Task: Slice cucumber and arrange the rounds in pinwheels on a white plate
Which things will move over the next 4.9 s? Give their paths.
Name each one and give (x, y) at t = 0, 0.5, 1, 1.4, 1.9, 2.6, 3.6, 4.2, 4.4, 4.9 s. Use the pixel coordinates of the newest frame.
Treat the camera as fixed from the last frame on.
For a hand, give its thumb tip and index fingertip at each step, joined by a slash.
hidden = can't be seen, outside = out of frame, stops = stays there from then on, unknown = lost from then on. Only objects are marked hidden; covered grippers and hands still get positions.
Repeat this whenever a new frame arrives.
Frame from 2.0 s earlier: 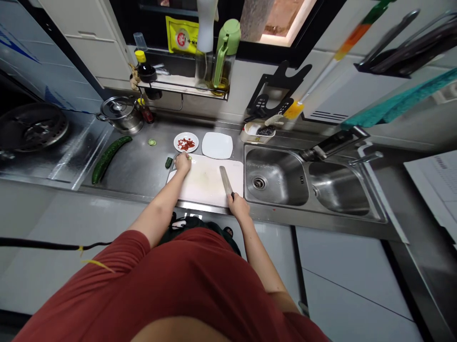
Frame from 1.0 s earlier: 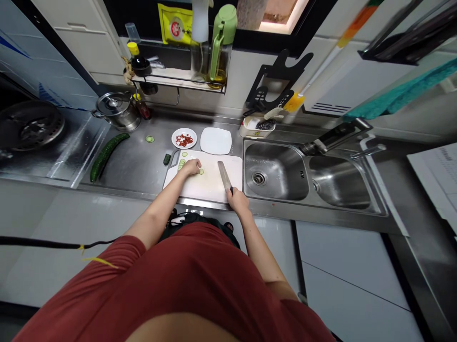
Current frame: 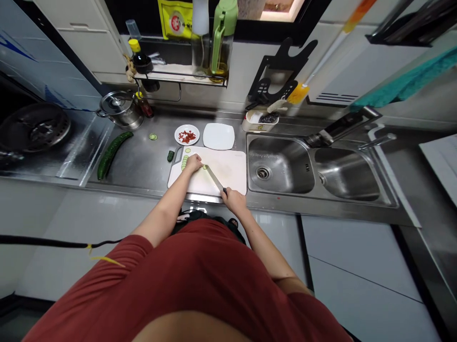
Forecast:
kitchen knife with black handle: (216, 181) (216, 180) (216, 179) (216, 179) (216, 178) (216, 178) (216, 179) (217, 181) (219, 184) (230, 182)
right hand: (222, 192)/(226, 193) (223, 191)/(227, 192) (223, 190)/(227, 190) (223, 189)/(226, 190) (223, 188)/(226, 188) (223, 188)/(226, 189) (223, 190)/(226, 191) (224, 192)/(227, 193) (226, 195)/(229, 196) (233, 195)/(237, 199)

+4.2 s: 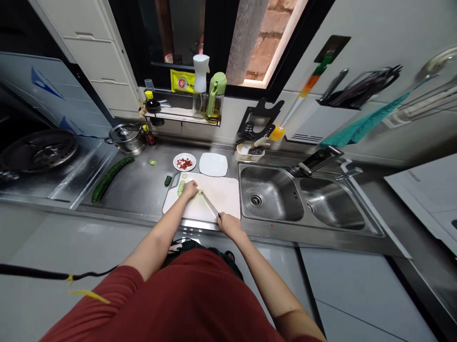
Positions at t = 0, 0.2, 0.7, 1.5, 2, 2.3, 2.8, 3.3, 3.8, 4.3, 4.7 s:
kitchen knife with black handle: (211, 206) (213, 209) (224, 207) (227, 202) (226, 201) stops
round cucumber slice: (201, 192) (201, 192) (201, 192) (197, 193) (179, 194) stops
round cucumber slice: (184, 176) (184, 176) (184, 176) (184, 176) (184, 176) (184, 176) (184, 176) (184, 176) (185, 175) (197, 184) (199, 190)
left hand: (197, 191)/(197, 187) (197, 191)/(198, 188) (200, 192)/(199, 191) (196, 194)/(196, 193) (178, 195)/(176, 193) (180, 195)/(178, 193) (178, 195)/(178, 193) (184, 178)/(184, 175) (184, 176)/(184, 176) (197, 185)/(195, 183) (198, 190)/(198, 189)
right hand: (218, 218)/(221, 219) (220, 221)/(223, 222) (227, 220)/(230, 225) (230, 214)/(234, 218) (229, 213)/(232, 217) stops

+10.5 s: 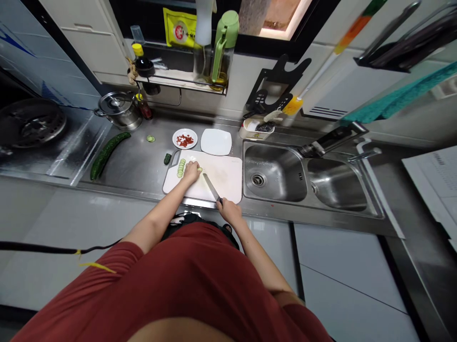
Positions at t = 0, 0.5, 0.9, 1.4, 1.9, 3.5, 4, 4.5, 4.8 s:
kitchen knife with black handle: (212, 189) (214, 189) (213, 188) (228, 180) hidden (233, 175) stops
round cucumber slice: (200, 170) (199, 172) (182, 176) stops
left hand: (200, 170)/(199, 168) (199, 172)/(197, 172) (183, 177)/(180, 177) (178, 178)/(177, 176) (177, 178)/(177, 176) (203, 152)/(201, 149) (203, 152)/(203, 152) unknown
right hand: (218, 202)/(222, 204) (219, 202)/(222, 204) (219, 202)/(222, 205) (229, 192)/(230, 197) unknown

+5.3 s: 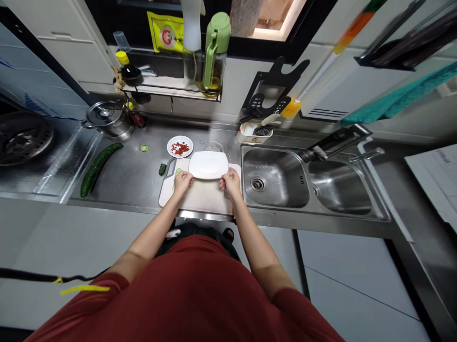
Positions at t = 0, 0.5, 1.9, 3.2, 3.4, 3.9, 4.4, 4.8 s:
square white plate: (208, 165) (206, 179) (204, 187) stops
round cucumber slice: (175, 189) (175, 189) (175, 189) (175, 189) (174, 189) (175, 188) (179, 185) (197, 175)
left hand: (192, 176)/(190, 176) (189, 193)/(187, 192) (187, 199)/(186, 198) (175, 191)/(171, 189) (175, 192)/(171, 190) (173, 190)/(172, 190) (178, 185)/(175, 185) (195, 176)/(191, 173)
right hand: (223, 175)/(228, 175) (220, 193)/(225, 192) (218, 203)/(220, 201) (218, 203)/(220, 201) (218, 203)/(220, 201) (217, 203)/(220, 201) (219, 202)/(222, 201) (218, 180)/(220, 178)

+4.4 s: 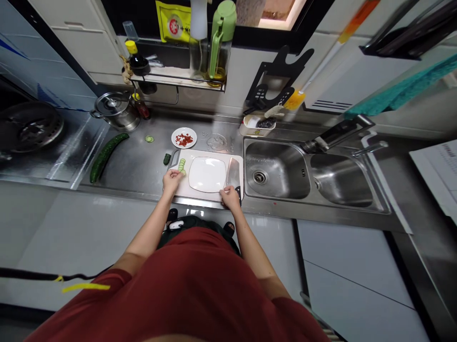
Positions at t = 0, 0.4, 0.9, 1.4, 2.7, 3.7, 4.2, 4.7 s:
round cucumber slice: (184, 173) (201, 160) (209, 158) (211, 156) (209, 164) (208, 160) stops
left hand: (183, 173)/(179, 173) (200, 161)/(196, 159) (208, 160)/(203, 155) (209, 154)/(210, 164) (209, 166)/(207, 163) (205, 163)/(207, 160) stops
right hand: (222, 191)/(224, 190) (222, 166)/(223, 164) (212, 158)/(212, 161) (215, 159)/(213, 159) (212, 166)/(210, 168) (210, 164)/(210, 164) stops

